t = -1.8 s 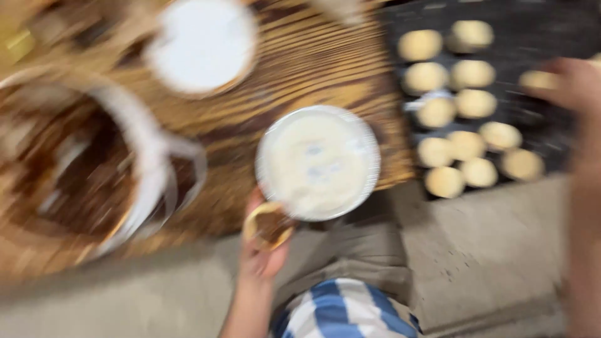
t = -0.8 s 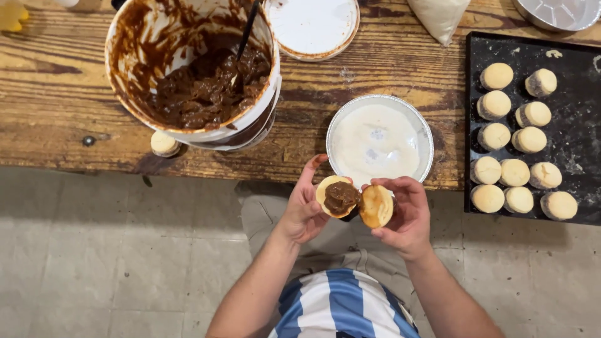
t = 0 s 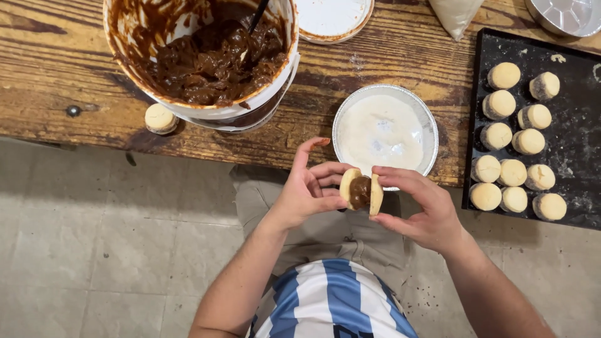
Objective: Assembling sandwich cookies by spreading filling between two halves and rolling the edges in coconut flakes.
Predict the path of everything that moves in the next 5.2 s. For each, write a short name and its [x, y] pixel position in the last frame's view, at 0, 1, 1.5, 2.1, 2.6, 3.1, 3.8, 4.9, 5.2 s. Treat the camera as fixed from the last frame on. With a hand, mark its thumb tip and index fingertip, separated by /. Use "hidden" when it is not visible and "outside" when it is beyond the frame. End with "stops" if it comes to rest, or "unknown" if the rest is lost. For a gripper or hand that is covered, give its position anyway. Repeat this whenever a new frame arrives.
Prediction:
cookie half spread with brown filling: [353, 189] [349, 179] [376, 187] [370, 192] [366, 191] [361, 185] [366, 189] [365, 189] [361, 193]
plain round cookie half: [375, 195] [364, 184] [387, 196] [383, 198] [377, 196] [373, 188] stops
left hand: [344, 204]/[324, 140] [346, 198]/[326, 125] [359, 197]/[352, 138] [357, 224]/[352, 172] [355, 228]/[356, 180] [354, 231]/[357, 188] [360, 216]/[348, 172] [362, 219]/[354, 178] [364, 212]/[357, 171]
right hand: [370, 219]/[380, 178] [356, 209]/[370, 165] [384, 213]/[376, 170] [387, 201]/[366, 176] [380, 198]/[362, 178] [378, 179]/[358, 174] [375, 188]/[364, 177] [381, 184]/[364, 180] [377, 193]/[366, 174]

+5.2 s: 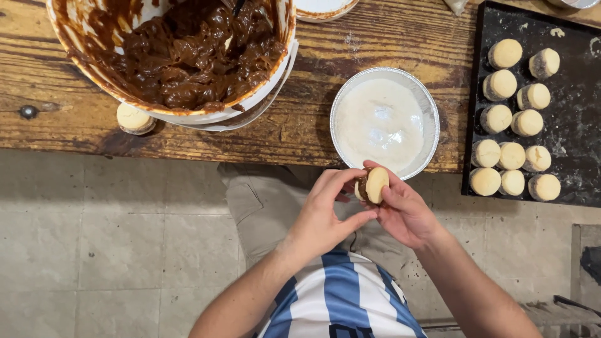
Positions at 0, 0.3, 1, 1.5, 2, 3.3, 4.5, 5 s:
cookie half spread with brown filling: [365, 187] [368, 181] [380, 173] [371, 161] [372, 180] [376, 165] [358, 166] [373, 170]
plain round cookie half: [377, 185] [380, 181] [395, 173] [388, 162] [391, 178] [395, 164] [375, 165] [393, 168]
left hand: [374, 213]/[365, 169] [377, 207]/[370, 161] [388, 225]/[380, 184] [315, 138]/[258, 76] [346, 229]/[372, 163] [318, 195]/[303, 127] [309, 178]/[287, 94] [321, 221]/[333, 154]
right hand: [383, 188]/[368, 165] [385, 188]/[372, 159] [404, 171]/[380, 161] [399, 161]/[369, 147] [402, 178]/[366, 166] [402, 167]/[368, 145] [383, 170]/[350, 152] [402, 172]/[360, 152]

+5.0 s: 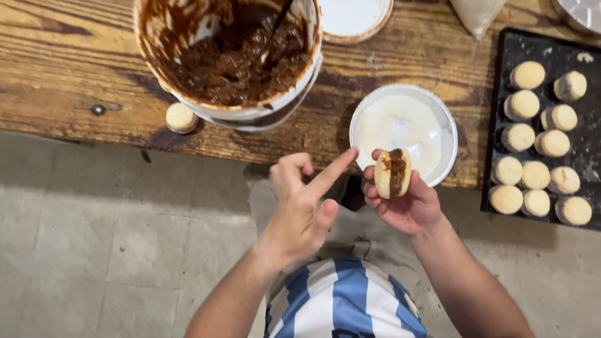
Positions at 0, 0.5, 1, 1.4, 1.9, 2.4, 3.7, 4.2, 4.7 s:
cookie half spread with brown filling: [385, 174] [379, 184] [373, 182] [371, 182] [363, 175] [370, 176] [414, 157] [420, 157] [428, 154]
plain round cookie half: [404, 173] [396, 182] [390, 183] [387, 182] [376, 176] [380, 179] [427, 163] [431, 162] [440, 158]
left hand: [331, 202]/[347, 151] [324, 197]/[376, 166] [297, 197]/[358, 182] [336, 196]/[377, 170] [359, 224]/[361, 172] [361, 209]/[356, 166] [300, 103]/[282, 72] [308, 131]/[288, 77] [294, 147]/[269, 88]
right hand: [412, 176]/[374, 157] [405, 185]/[370, 164] [396, 188]/[365, 162] [393, 186]/[365, 164] [384, 174]/[362, 163] [385, 176]/[370, 166] [435, 163]/[418, 145] [434, 164]/[425, 142] [433, 170]/[430, 144]

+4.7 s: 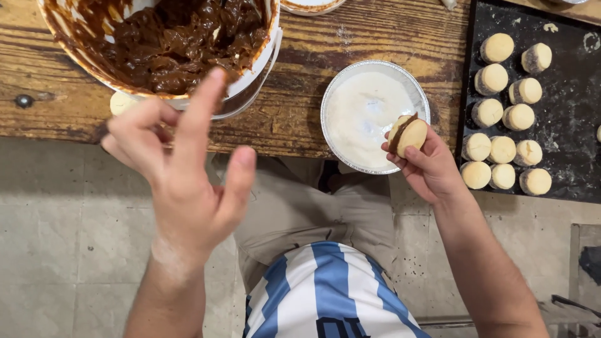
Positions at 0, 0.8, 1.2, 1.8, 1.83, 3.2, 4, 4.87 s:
cookie half spread with brown filling: [401, 134] [384, 143] [381, 135] [393, 136] [395, 135] [371, 141] [364, 135] [363, 132]
plain round cookie half: [412, 138] [385, 153] [382, 145] [393, 146] [394, 145] [369, 150] [362, 144] [360, 141]
left hand: [246, 147]/[211, 76] [311, 144]/[321, 117] [266, 157]/[288, 121] [305, 143]/[289, 116] [305, 153]/[302, 123] [285, 116]/[293, 90] stops
right hand: [406, 151]/[403, 124] [372, 165]/[386, 132] [370, 156]/[385, 126] [382, 156]/[397, 129] [383, 156]/[398, 129] [362, 156]/[364, 133] [359, 152]/[360, 124] [353, 150]/[355, 122]

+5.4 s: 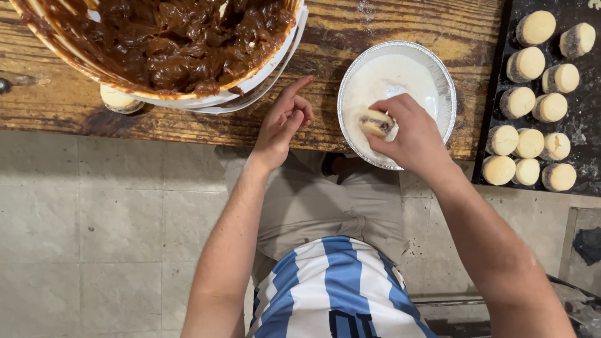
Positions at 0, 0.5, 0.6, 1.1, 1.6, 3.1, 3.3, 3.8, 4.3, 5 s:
cookie half spread with brown filling: [377, 119] [375, 109] [374, 102] [371, 100] [372, 98] [374, 98] [380, 103] [390, 104] outside outside
plain round cookie half: [373, 129] [372, 117] [371, 110] [368, 110] [370, 107] [372, 108] [378, 111] [386, 113] outside outside
right hand: [370, 139]/[373, 111] [371, 128]/[377, 97] [369, 125]/[373, 90] [368, 120]/[370, 92] [367, 115]/[370, 85] [369, 120]/[377, 87] [375, 123]/[377, 94] [379, 129]/[391, 97] outside unknown

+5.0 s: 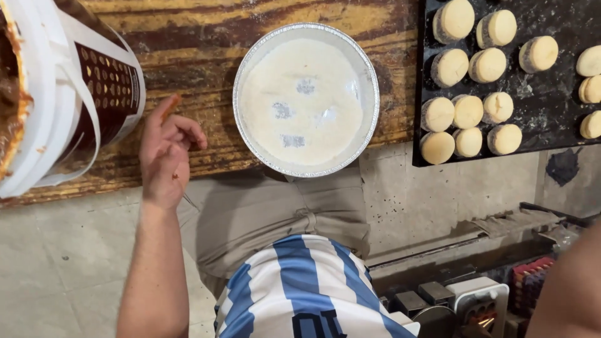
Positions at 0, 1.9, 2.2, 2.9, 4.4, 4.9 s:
pale round cookie: hidden hidden hidden hidden outside [597, 53]

